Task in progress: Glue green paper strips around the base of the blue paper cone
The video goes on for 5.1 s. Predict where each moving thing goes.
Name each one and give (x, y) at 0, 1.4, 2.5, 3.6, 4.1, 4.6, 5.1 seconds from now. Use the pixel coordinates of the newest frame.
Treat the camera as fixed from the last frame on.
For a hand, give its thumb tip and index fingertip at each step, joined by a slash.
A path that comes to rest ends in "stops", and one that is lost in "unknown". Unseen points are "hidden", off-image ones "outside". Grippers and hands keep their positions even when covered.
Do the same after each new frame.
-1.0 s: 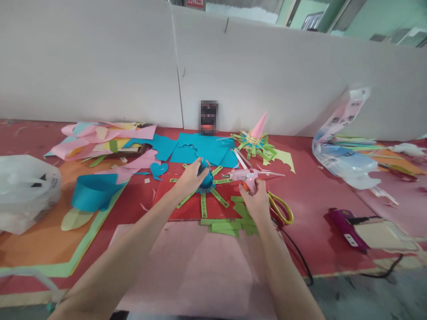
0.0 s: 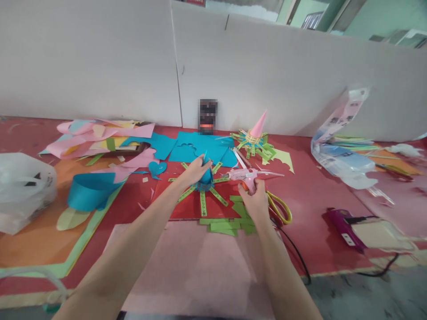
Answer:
pink hot glue gun: (246, 177) (250, 177) (248, 177) (238, 185) (235, 185) (234, 186) (230, 186)
right hand: (240, 186)/(250, 182) (243, 184)/(253, 182) (242, 185)/(253, 183) (233, 196)/(244, 188) (231, 196)/(242, 189) (231, 195)/(241, 189) (228, 196)/(236, 191)

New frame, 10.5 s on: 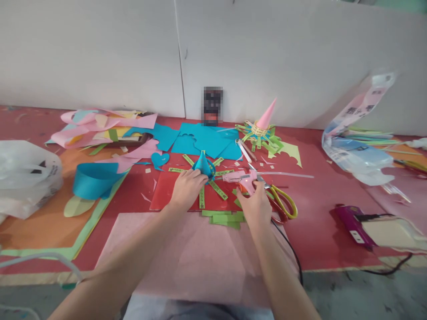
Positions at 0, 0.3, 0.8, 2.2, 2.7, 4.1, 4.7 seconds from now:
pink hot glue gun: (244, 179) (250, 177) (263, 174) (264, 174) (247, 176) (235, 177) (234, 177)
left hand: (208, 179)/(207, 180) (201, 169)/(200, 165) (201, 146)/(199, 145) (202, 156)/(204, 147) (207, 181)/(208, 177) (204, 176)/(204, 178) (203, 176)/(204, 177)
right hand: (239, 189)/(251, 184) (242, 187)/(256, 183) (254, 183)/(269, 182) (254, 182)/(268, 182) (242, 185)/(255, 180) (234, 188)/(242, 182) (232, 187)/(240, 181)

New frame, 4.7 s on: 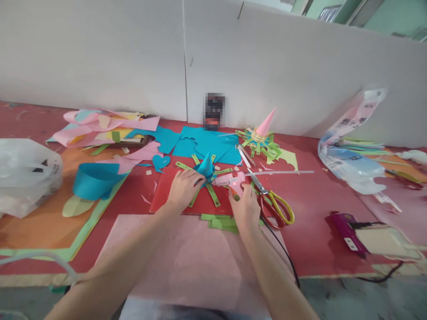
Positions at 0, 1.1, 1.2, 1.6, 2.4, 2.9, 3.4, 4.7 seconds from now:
right hand: (232, 192)/(239, 186) (236, 193)/(240, 187) (237, 193)/(242, 187) (237, 193)/(243, 188) (236, 193)/(244, 188) (235, 193)/(243, 188) (235, 193)/(244, 188) (239, 192)/(248, 186)

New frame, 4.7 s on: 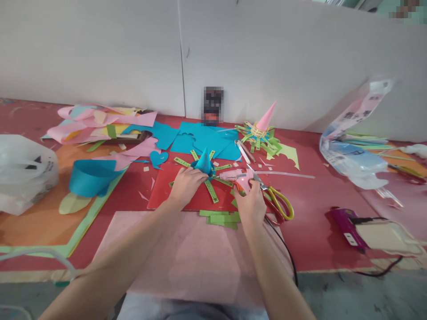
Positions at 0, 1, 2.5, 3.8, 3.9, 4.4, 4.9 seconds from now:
pink hot glue gun: (240, 177) (241, 177) (256, 175) (235, 175) (236, 175) (231, 175) (231, 175)
left hand: (207, 177)/(208, 179) (206, 176)/(207, 175) (212, 138)/(209, 134) (205, 174)/(206, 174) stops
right hand: (237, 188)/(247, 182) (237, 187)/(248, 182) (247, 184)/(260, 183) (233, 184)/(243, 178) (232, 184)/(242, 178) (229, 185)/(238, 180) (229, 185)/(236, 182)

